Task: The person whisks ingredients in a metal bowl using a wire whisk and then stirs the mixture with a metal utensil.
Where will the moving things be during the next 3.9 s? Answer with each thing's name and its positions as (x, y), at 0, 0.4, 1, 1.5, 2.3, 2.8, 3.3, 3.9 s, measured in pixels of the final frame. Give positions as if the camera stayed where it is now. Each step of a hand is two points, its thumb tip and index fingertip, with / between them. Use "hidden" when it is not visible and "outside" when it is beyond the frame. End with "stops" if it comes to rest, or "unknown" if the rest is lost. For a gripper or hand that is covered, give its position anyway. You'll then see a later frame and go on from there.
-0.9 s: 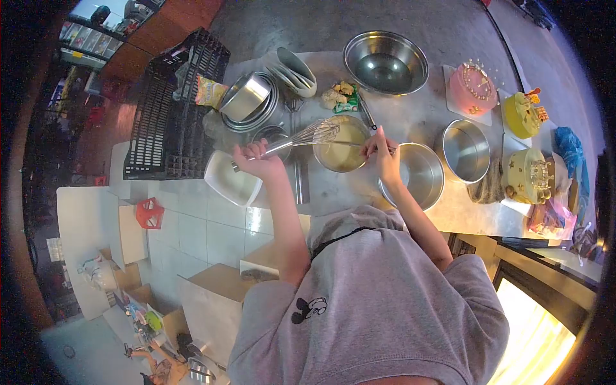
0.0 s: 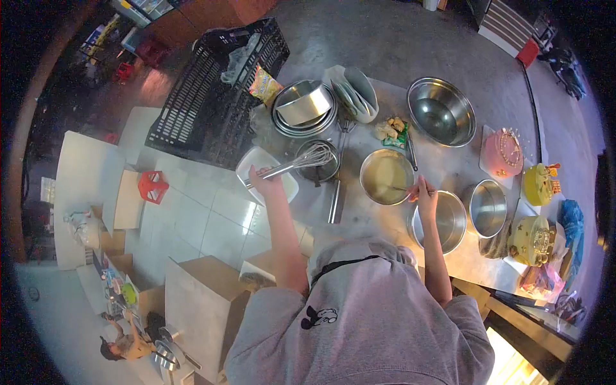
metal bowl of yellow batter: (387, 176) (387, 176) (387, 176) (386, 176) hidden hidden (338, 157) (313, 186)
metal chopsticks: (409, 191) (405, 192) (404, 186) (412, 176) (411, 164) (408, 143) (420, 128) (371, 150)
left hand: (250, 166)/(257, 174) (269, 148)/(269, 153) (270, 162)/(258, 168) (354, 174)/(365, 172) unknown
right hand: (423, 177)/(413, 188) (421, 176)/(408, 189) (413, 180)/(404, 194) (417, 163)/(406, 169) (418, 144)/(403, 153) (399, 126)/(398, 147) (392, 119)/(389, 123) (361, 124)/(351, 146)

